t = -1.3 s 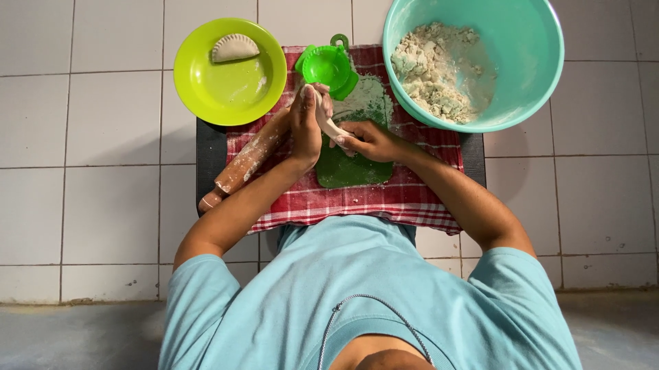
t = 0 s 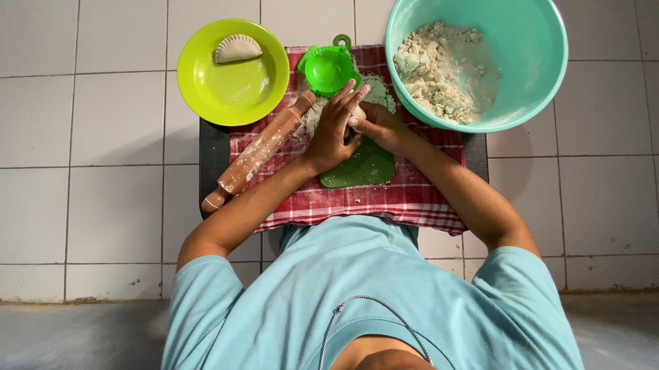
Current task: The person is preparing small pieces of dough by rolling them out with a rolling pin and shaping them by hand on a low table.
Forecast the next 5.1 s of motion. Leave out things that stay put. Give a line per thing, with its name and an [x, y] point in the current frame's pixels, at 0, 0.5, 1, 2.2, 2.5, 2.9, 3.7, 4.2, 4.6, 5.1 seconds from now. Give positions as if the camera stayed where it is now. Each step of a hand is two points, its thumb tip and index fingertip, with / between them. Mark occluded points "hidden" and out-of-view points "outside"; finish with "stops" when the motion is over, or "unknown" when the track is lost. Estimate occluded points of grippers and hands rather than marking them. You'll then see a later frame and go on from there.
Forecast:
pale lump of kneaded dough: [355, 114] [350, 112] [345, 114] [337, 118] [341, 106] stops
left hand: [361, 131]/[365, 89] [358, 122]/[357, 95] [341, 110]/[348, 101] [326, 100]/[339, 94] [356, 111]/[347, 79] [350, 106]/[353, 99] [345, 107]/[348, 84] [344, 108]/[346, 80] [344, 105]/[342, 82] [342, 108]/[350, 81]
right hand: [353, 119]/[341, 115] [351, 129]/[340, 113] [346, 132]/[342, 135] [345, 139]/[334, 133] [350, 128]/[341, 123] [349, 131]/[340, 130] [358, 114]/[341, 119] [359, 113]/[340, 114] [353, 120]/[344, 127] [350, 121]/[342, 129]

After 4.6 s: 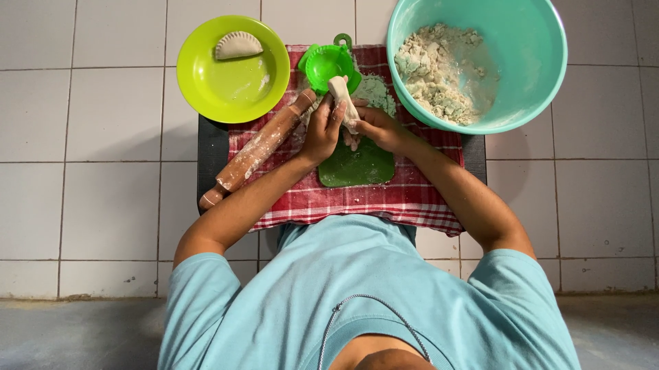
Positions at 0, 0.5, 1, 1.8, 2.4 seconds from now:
pale lump of kneaded dough: [344, 103] [345, 106] [330, 108] [322, 105] [321, 117]
left hand: [346, 104]/[344, 81] [344, 107]/[352, 80] [321, 91]/[336, 84] [303, 81]/[315, 73] [303, 81]/[316, 78]
right hand: [354, 120]/[345, 126] [351, 120]/[343, 128] [342, 132]/[334, 133] [344, 133]/[337, 138] [342, 140]/[338, 144]

